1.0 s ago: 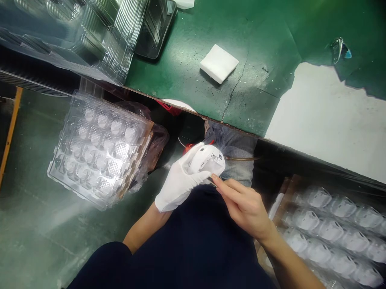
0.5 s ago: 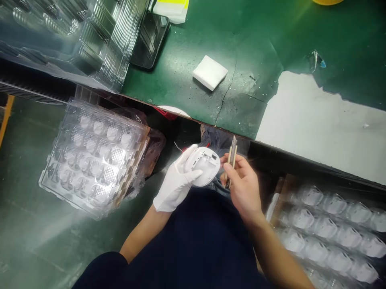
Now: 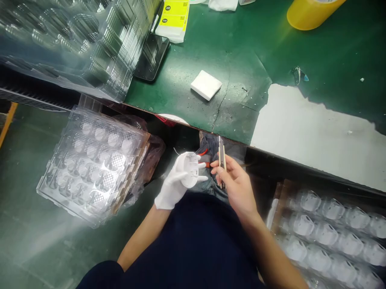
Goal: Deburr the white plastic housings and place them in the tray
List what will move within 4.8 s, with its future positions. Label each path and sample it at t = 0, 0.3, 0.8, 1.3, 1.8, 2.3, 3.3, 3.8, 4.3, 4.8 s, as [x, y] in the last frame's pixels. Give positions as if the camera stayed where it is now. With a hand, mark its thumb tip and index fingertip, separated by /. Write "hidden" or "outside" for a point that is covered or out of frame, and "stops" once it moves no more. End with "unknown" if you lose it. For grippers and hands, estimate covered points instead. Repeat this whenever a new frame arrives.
white plastic housing: [189, 169] [189, 165] [194, 169] [192, 166] [180, 161] [178, 165] [174, 172] [171, 165] [165, 164] [150, 158]
utility knife: [222, 162] [208, 179] [204, 185] [206, 176] [218, 174] [208, 176] [204, 185] [223, 174] [261, 111] [264, 119]
orange air blow gun: [204, 159] [204, 159] [204, 159] [204, 159] [204, 159] [204, 159] [204, 159] [204, 159] [204, 159] [186, 159]
left hand: [192, 170]/[193, 154] [182, 159]/[190, 150] [198, 168]/[193, 155] [189, 164]/[194, 152] [174, 173]/[177, 143] unknown
right hand: [215, 166]/[212, 160] [211, 184]/[202, 181] [206, 190]/[198, 187] [210, 184]/[206, 188] [217, 181]/[211, 171] [213, 186]/[208, 169] [209, 192]/[200, 178] [220, 178]/[216, 163] [256, 116]/[258, 110] [196, 160]/[197, 156]

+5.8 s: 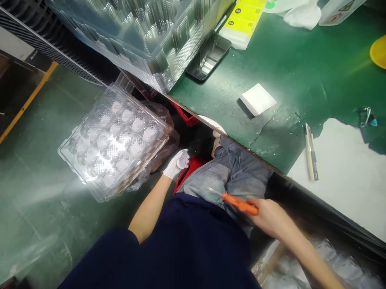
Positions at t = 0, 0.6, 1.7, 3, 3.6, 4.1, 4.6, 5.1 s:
white plastic housing: [183, 160] [186, 152] [202, 168] [244, 195] [238, 199] [234, 201] [232, 197] [236, 196]
orange air blow gun: [239, 205] [244, 203] [216, 172] [215, 166] stops
left hand: [183, 150]/[187, 151] [186, 147]/[188, 147] [204, 171]/[196, 156] [249, 212]/[240, 180] [234, 190]/[232, 173] [233, 189]/[232, 179] [226, 181]/[229, 173] [227, 179]/[229, 173]
right hand: [246, 206]/[247, 210] [250, 208]/[248, 213] [221, 178]/[222, 165] [245, 206]/[247, 187] [252, 209]/[243, 203] [252, 204]/[243, 198] [255, 190]/[242, 193] [244, 188]/[236, 193]

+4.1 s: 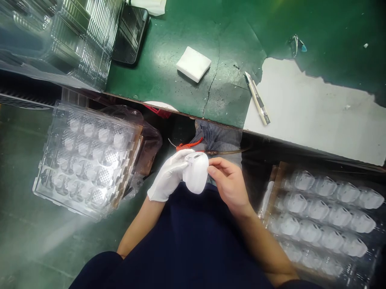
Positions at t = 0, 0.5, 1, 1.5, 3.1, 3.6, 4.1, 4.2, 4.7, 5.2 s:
white plastic housing: [195, 172] [195, 169] [199, 166] [203, 173] hidden hidden hidden hidden hidden hidden
white plastic housing: hidden hidden hidden hidden hidden hidden [237, 156] [193, 165] [186, 160] [183, 159]
utility knife: [258, 99] [258, 99] [258, 99] [258, 99] [258, 99] [258, 99] [258, 99] [255, 85] [222, 164] [212, 172]
left hand: [192, 162]/[194, 152] [186, 157]/[190, 148] [184, 154]/[189, 148] [193, 161]/[195, 154] unknown
right hand: [206, 167]/[202, 166] [208, 154]/[203, 161] [203, 156]/[201, 164] [210, 154]/[201, 162] unknown

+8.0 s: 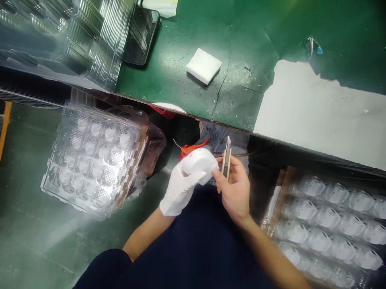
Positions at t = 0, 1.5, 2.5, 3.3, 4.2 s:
white plastic housing: [200, 166] [196, 164] [196, 165] [206, 175] [201, 161]
utility knife: [227, 159] [208, 180] [208, 180] [235, 165] [215, 183]
left hand: [209, 172]/[208, 156] [205, 165]/[202, 152] [205, 167]/[202, 154] [218, 179]/[216, 162] [212, 174]/[195, 164]
right hand: [213, 169]/[220, 157] [214, 189]/[209, 174] [217, 189]/[206, 176] [221, 170]/[223, 158] [218, 190]/[215, 175]

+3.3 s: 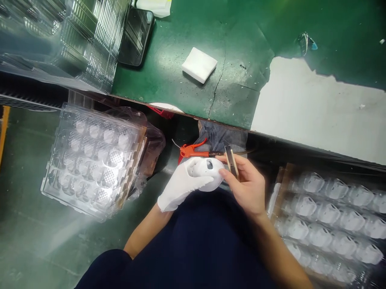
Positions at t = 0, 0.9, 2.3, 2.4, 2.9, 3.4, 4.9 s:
white plastic housing: [204, 173] [198, 160] [197, 163] [197, 164] [210, 174] [196, 161] [193, 163]
utility knife: [232, 163] [211, 181] [231, 171] [230, 167] [234, 164] [209, 174] [216, 169]
left hand: [215, 177]/[213, 161] [209, 172]/[193, 163] [202, 166]/[196, 155] [195, 159]/[198, 154] [208, 189]/[215, 165] [208, 181]/[192, 143] [207, 191]/[189, 146]
right hand: [218, 168]/[221, 157] [216, 189]/[212, 174] [222, 178]/[220, 167] [220, 176]/[219, 169] [221, 173]/[225, 165] [214, 179]/[207, 166] [210, 178]/[204, 170]

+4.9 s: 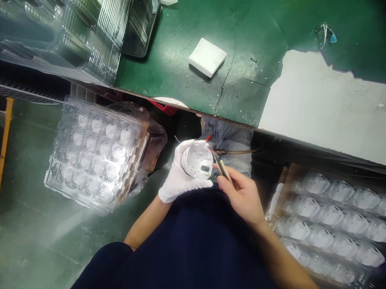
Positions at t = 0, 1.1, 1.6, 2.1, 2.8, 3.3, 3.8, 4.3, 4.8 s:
white plastic housing: [198, 161] [192, 166] [160, 159] [160, 155] [169, 158] [169, 148] [169, 146] [171, 151] [155, 145]
utility knife: [221, 167] [290, 107] [289, 96] stops
orange air blow gun: [207, 142] [207, 142] [207, 142] [204, 173] [222, 173] [227, 170] [230, 164] [231, 162] [204, 158]
left hand: [213, 189]/[194, 143] [186, 194]/[187, 140] [151, 159]/[163, 144] [159, 148]/[161, 145] [167, 148]/[171, 149] [168, 144]/[169, 143] [169, 142]/[170, 142] [173, 151]/[173, 150] [152, 144]/[154, 137]
right hand: [215, 176]/[208, 168] [274, 119]/[281, 116] [224, 148]/[214, 139] [220, 166]/[222, 168] [234, 170]/[237, 175] [240, 170]/[241, 174] [235, 168]/[240, 170] [239, 168]/[242, 170] [220, 160]/[215, 149]

